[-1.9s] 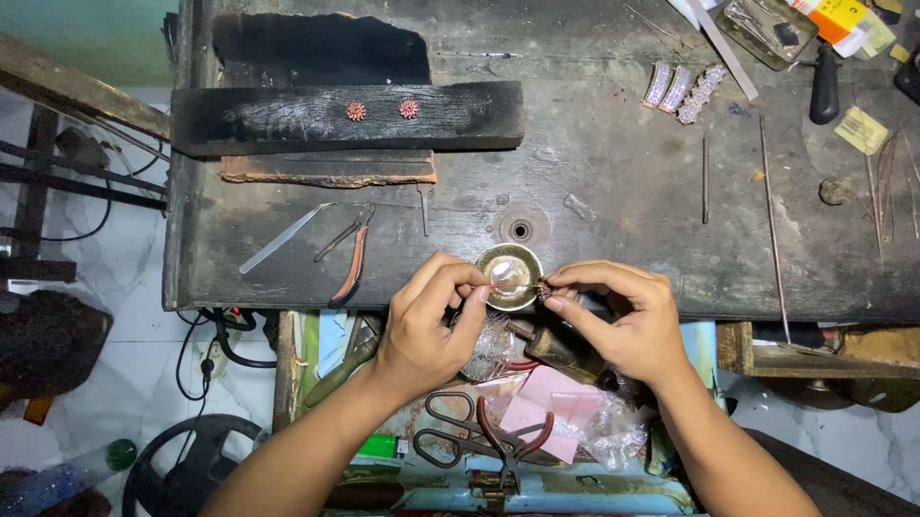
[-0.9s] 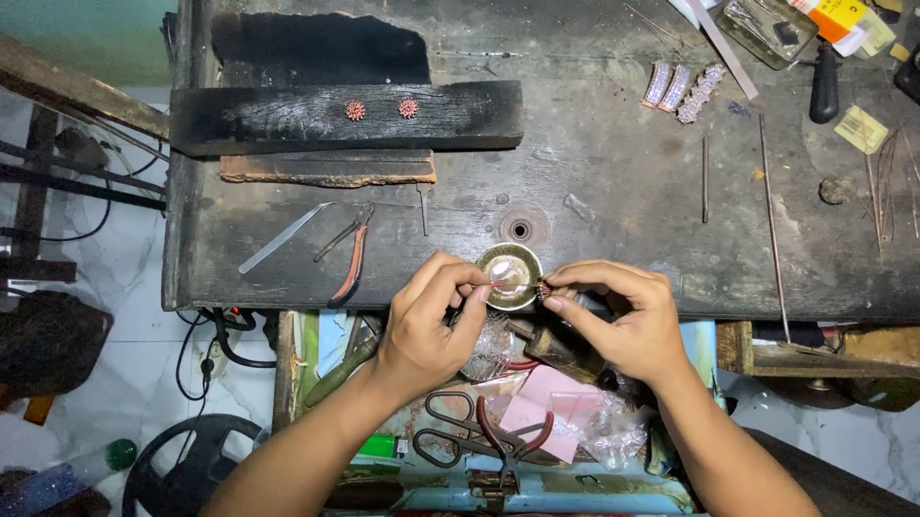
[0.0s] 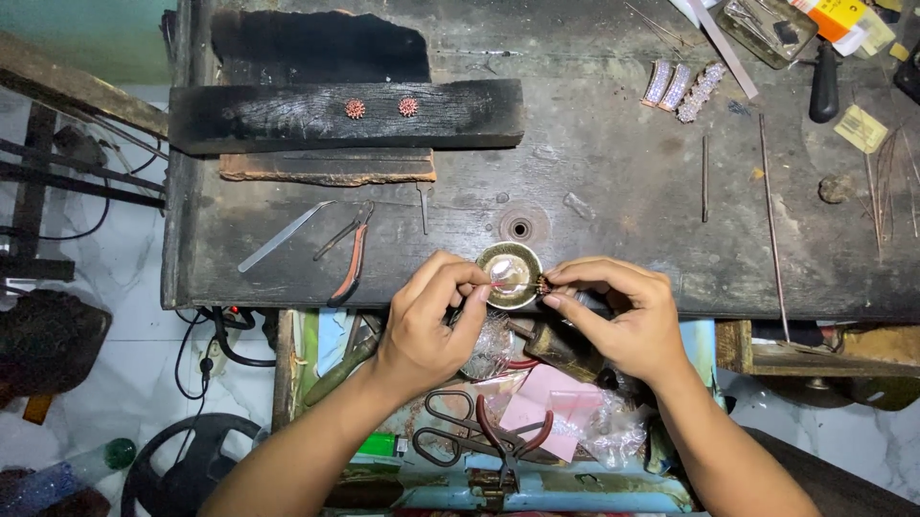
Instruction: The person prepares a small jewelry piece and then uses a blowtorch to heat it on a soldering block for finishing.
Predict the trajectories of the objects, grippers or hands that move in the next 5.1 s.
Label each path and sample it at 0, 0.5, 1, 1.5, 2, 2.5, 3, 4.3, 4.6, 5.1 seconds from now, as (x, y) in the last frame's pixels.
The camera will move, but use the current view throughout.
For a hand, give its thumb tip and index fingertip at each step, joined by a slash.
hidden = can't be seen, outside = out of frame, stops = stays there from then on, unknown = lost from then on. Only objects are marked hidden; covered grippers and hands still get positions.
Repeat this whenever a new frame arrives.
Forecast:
thin red-handled applicator brush: (506, 289) (505, 288) (506, 290) (506, 290) (506, 290) (489, 272) (490, 272) (491, 276) (496, 280) (506, 288)

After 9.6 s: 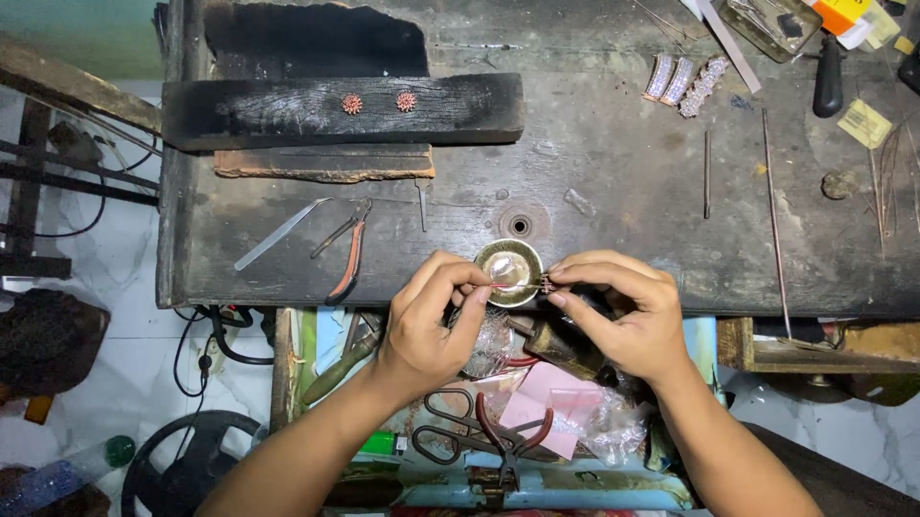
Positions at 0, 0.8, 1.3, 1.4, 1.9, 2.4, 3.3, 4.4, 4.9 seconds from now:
thin red-handled applicator brush: (506, 286) (491, 275) (491, 274) (493, 274) (495, 277) (504, 287) (504, 286) (499, 283) (490, 274)

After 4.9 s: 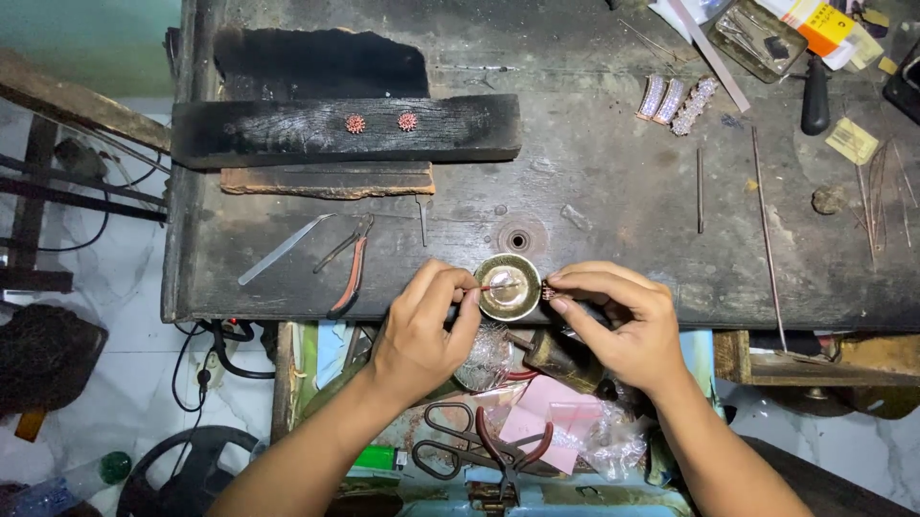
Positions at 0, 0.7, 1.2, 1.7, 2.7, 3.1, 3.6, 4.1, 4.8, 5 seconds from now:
thin red-handled applicator brush: (489, 287) (491, 288) (503, 299) (505, 299) (505, 300) (506, 297) (490, 285) (490, 283) (492, 290) (501, 296)

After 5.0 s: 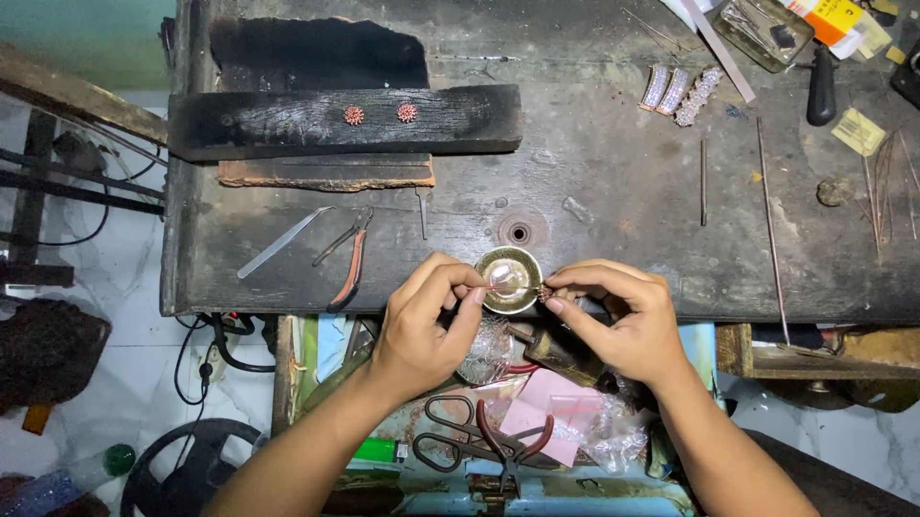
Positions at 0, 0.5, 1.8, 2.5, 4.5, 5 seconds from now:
copper flower-shaped jewelry piece: (543, 293) (545, 294) (542, 290) (479, 155) (449, 110) (449, 110)
thin red-handled applicator brush: (502, 290) (505, 293) (491, 282) (500, 281) (708, 244) (708, 244)
small round metal bowl: (507, 280) (507, 280) (507, 280) (507, 280) (714, 245) (724, 254)
left hand: (477, 290)/(481, 288) (483, 290)/(488, 288) (472, 284)/(477, 282) (465, 285)/(458, 266) unknown
right hand: (550, 298)/(553, 287) (549, 298)/(550, 289) (549, 296)/(550, 289) (478, 165)/(484, 139) (682, 272)/(737, 197) (672, 312)/(704, 266)

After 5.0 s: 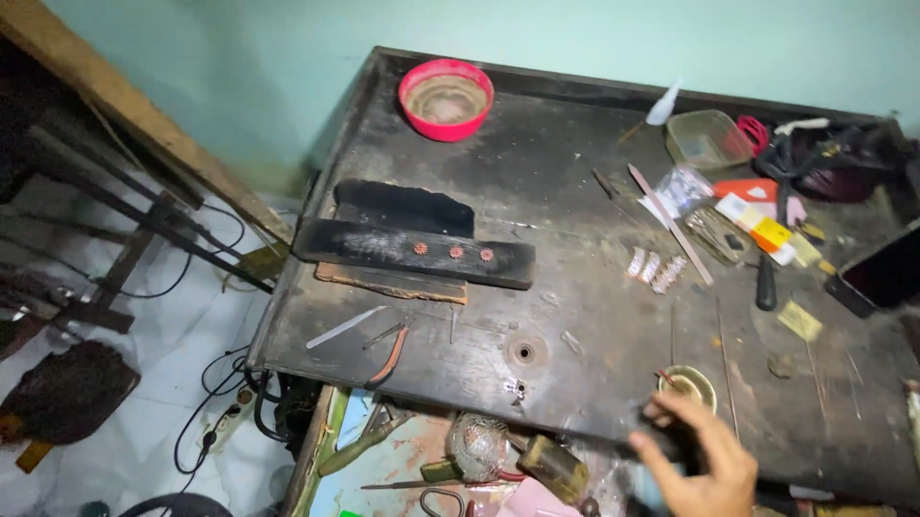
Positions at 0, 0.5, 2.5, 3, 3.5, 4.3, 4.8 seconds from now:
worn light-blue tool drawer: (474, 471) (459, 457) (490, 449) (495, 456) stops
right hand: (633, 432)/(657, 397) (542, 472)/(546, 443) (500, 489)/(501, 439) (498, 492)/(504, 444) (498, 494)/(504, 446) (512, 485)/(515, 455) (500, 476)/(508, 464)

